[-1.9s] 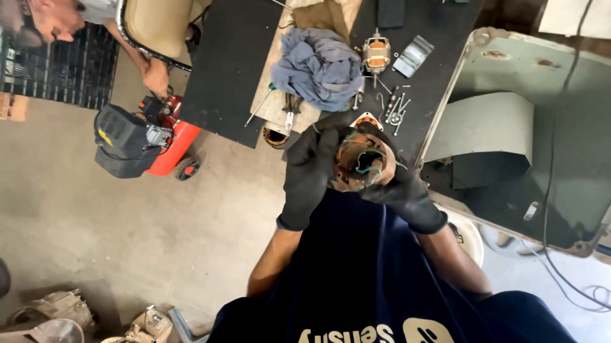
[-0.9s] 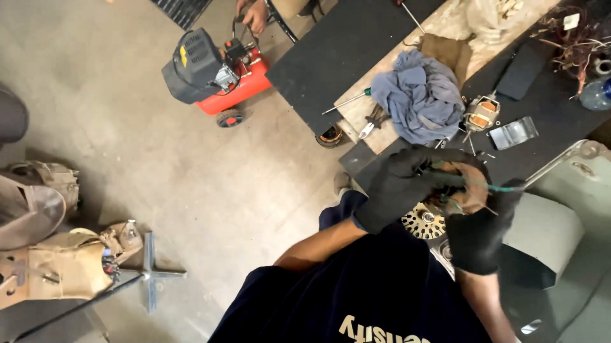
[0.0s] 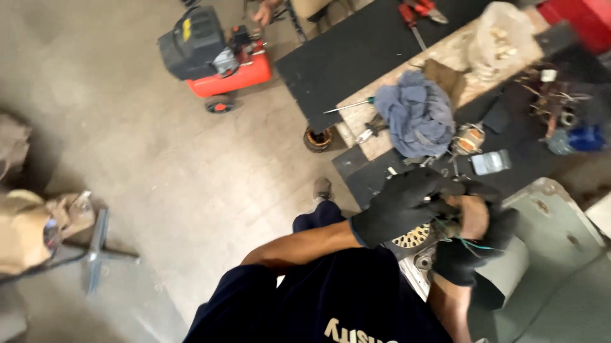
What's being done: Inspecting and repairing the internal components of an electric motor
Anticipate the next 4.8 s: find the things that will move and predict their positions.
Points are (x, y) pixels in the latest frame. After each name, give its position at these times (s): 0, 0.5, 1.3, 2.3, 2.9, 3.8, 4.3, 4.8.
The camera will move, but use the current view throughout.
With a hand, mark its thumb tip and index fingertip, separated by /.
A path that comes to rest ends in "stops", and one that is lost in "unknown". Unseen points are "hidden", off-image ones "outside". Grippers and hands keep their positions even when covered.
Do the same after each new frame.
rusty motor stator with green wires: (462, 217) (483, 215) (482, 213) (474, 215) (482, 219) (444, 210) (442, 191) (459, 186)
left hand: (446, 203)/(452, 187) (469, 204)/(482, 187) (471, 211)/(492, 191) (459, 190)/(474, 184) (450, 185)/(433, 189) (413, 174)/(404, 173) (424, 172)/(427, 150) (442, 171)/(436, 157)
right hand: (456, 211)/(459, 207) (503, 198)/(522, 200) (490, 184)/(500, 180) (480, 192)/(496, 182) (524, 199)/(522, 195) (438, 239)/(433, 201) (473, 206)/(458, 182) (492, 180)/(472, 161)

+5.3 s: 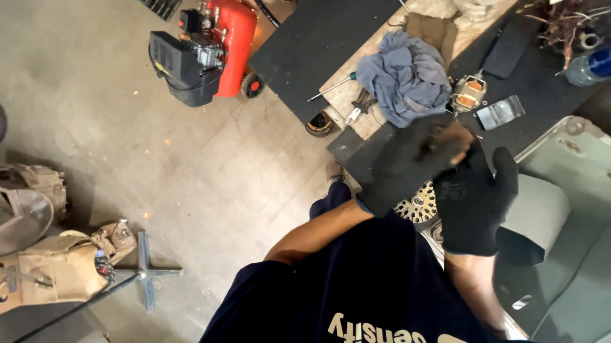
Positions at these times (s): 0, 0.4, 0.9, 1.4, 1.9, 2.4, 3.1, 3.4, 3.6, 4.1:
rusty motor stator with green wires: (451, 145) (424, 144) (425, 146) (433, 147) (419, 151) (420, 158) (447, 150) (457, 153) (472, 154) (480, 158)
left hand: (452, 146)/(450, 118) (441, 145)/(427, 121) (440, 152)/(433, 127) (440, 152)/(437, 127) (442, 144)/(443, 121) (454, 132)/(459, 110) (443, 142)/(456, 120) (440, 135)/(458, 114) (439, 140)/(457, 116) (445, 152)/(463, 122)
right hand: (498, 150)/(468, 135) (457, 168)/(465, 130) (439, 169)/(455, 124) (447, 167)/(460, 125) (447, 175)/(464, 134) (434, 186)/(453, 147) (453, 169)/(473, 127) (461, 176)/(463, 143) (490, 163)/(463, 136) (504, 160)/(476, 131)

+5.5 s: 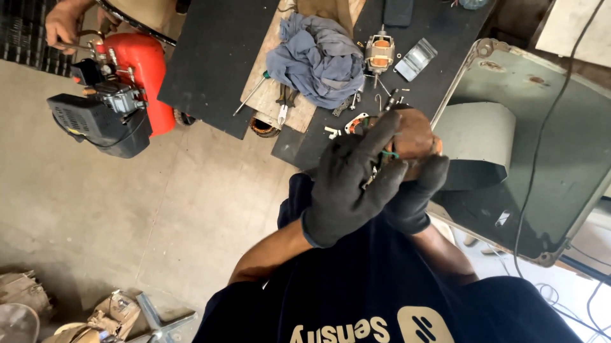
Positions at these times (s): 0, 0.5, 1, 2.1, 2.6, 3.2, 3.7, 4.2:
rusty motor stator with green wires: (411, 141) (383, 123) (301, 157) (287, 142) (289, 147) (357, 146) (345, 172) (330, 190)
left hand: (400, 169)/(392, 136) (366, 125)/(367, 95) (287, 126)/(293, 131) (263, 126)/(279, 130) (262, 128)/(276, 125) (346, 154)/(340, 121) (332, 156)/(336, 130) (304, 167)/(326, 162)
right hand: (448, 148)/(381, 124) (399, 125)/(381, 115) (399, 74)/(395, 75) outside (393, 19)/(387, 26) (347, 152)/(352, 123) (343, 207)/(359, 144) (342, 210)/(363, 148)

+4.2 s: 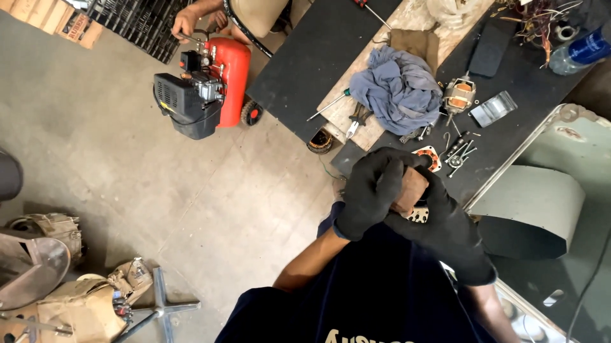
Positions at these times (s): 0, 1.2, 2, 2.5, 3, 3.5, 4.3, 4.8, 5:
rusty motor stator with green wires: (408, 190) (404, 192) (400, 192) (395, 200) (404, 207) (391, 202) (415, 194) stops
left hand: (400, 157)/(419, 158) (394, 156)/(410, 158) (381, 159)/(407, 160) (371, 178)/(394, 154) (379, 209)/(417, 179) (382, 195)/(413, 170) (387, 189)/(414, 159) (382, 219)/(406, 161) (388, 210)/(411, 163)
right hand: (407, 216)/(442, 164) (395, 210)/(425, 181) (384, 211)/(423, 165) (373, 236)/(407, 170) (388, 204)/(421, 173) (382, 239)/(411, 169) (439, 169)/(400, 154) (404, 212)/(429, 164) (416, 202)/(426, 161)

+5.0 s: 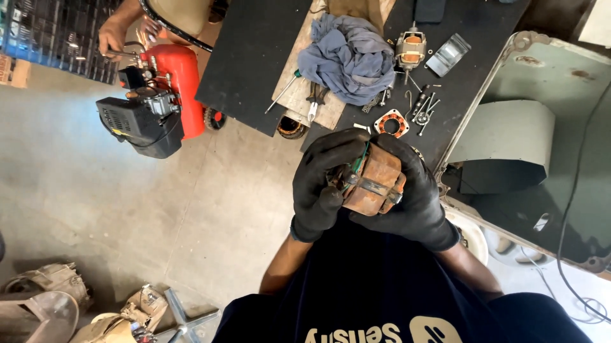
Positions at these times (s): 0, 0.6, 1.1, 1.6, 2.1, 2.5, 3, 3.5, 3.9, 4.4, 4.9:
rusty motor stator with green wires: (372, 179) (372, 177) (376, 187) (407, 190) (407, 192) (405, 177) (391, 177) (354, 186) (346, 172) (345, 148) (354, 149)
left hand: (343, 205)/(360, 145) (342, 180)/(362, 140) (327, 181)/(362, 151) (350, 182)/(378, 158) (362, 194)/(369, 167) (379, 217)/(380, 192) (384, 208)/(383, 179) (341, 179)/(357, 166) (326, 161)/(342, 154) (320, 137)/(332, 131) (366, 136)/(352, 144)
right hand: (379, 181)/(381, 134) (390, 162)/(369, 137) (400, 163)/(362, 160) (405, 188)/(382, 183) (441, 218)/(440, 229) (449, 221)/(427, 243) (449, 220)/(380, 247) (424, 201)/(343, 234) (369, 188)/(359, 209) (368, 170)/(361, 183) (431, 169)/(430, 163)

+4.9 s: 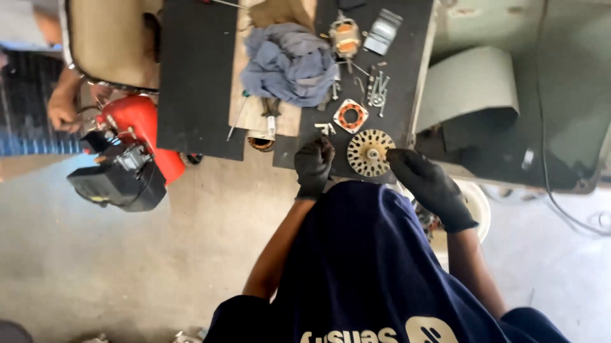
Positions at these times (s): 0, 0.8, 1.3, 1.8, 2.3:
left hand: (330, 139)/(321, 151) (310, 104)/(323, 124) (291, 93)/(292, 108) (335, 104)/(343, 109) (307, 123)/(312, 121)
right hand: (391, 163)/(390, 155) (339, 136)/(325, 130) (354, 124)/(367, 100) (338, 105)/(343, 88) (321, 162)/(316, 142)

